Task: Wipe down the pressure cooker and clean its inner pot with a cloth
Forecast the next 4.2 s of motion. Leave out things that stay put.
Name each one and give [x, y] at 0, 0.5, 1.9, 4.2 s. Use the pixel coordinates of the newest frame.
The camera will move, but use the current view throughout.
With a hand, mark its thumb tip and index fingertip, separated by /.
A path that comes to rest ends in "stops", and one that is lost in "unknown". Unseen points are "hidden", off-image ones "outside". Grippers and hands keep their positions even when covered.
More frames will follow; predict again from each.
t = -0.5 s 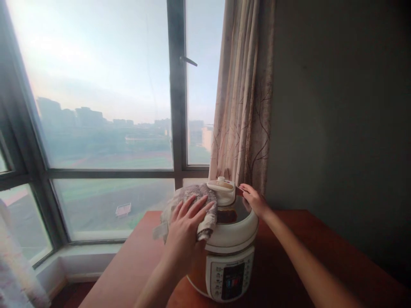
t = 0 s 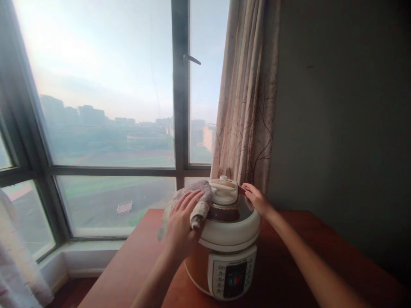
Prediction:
grey and cream patterned cloth: [191, 204] [201, 183] [194, 183] [327, 208]
left hand: [205, 216]/[207, 194] [210, 189]/[213, 187] [202, 188]/[204, 185] [212, 208]/[216, 198]
right hand: [246, 192]/[240, 185] [247, 192]/[241, 186] [247, 192]/[241, 185] [331, 209]/[335, 192]

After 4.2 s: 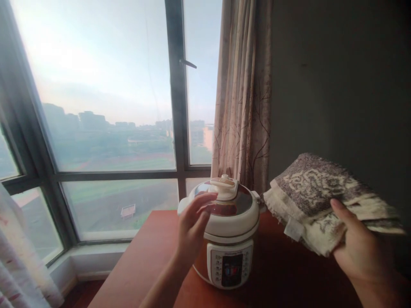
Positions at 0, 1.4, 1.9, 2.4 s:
grey and cream patterned cloth: [321, 202] hidden [273, 222] [261, 222]
left hand: [211, 207]/[215, 197] [183, 204]/[186, 199] stops

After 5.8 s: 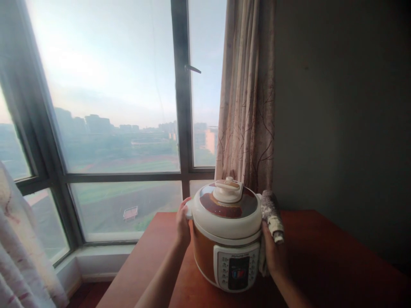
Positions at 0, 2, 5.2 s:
grey and cream patterned cloth: [271, 221] [249, 219] hidden
right hand: [263, 222]/[263, 216] [243, 236]/[232, 212] unknown

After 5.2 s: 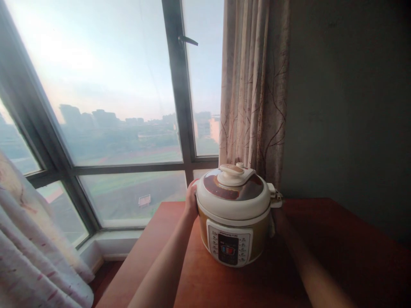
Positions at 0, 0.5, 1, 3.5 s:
grey and cream patterned cloth: hidden hidden [265, 245] [262, 231]
white and brown pressure cooker: hidden [233, 216] [231, 220] [226, 222]

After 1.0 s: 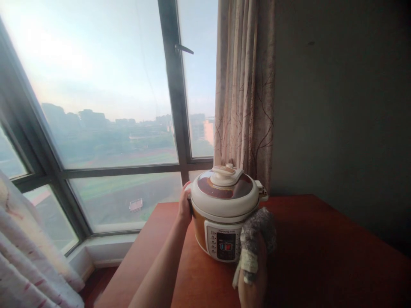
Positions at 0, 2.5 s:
grey and cream patterned cloth: [256, 237] [253, 224]
right hand: [246, 253]/[251, 234] [241, 239]/[248, 220]

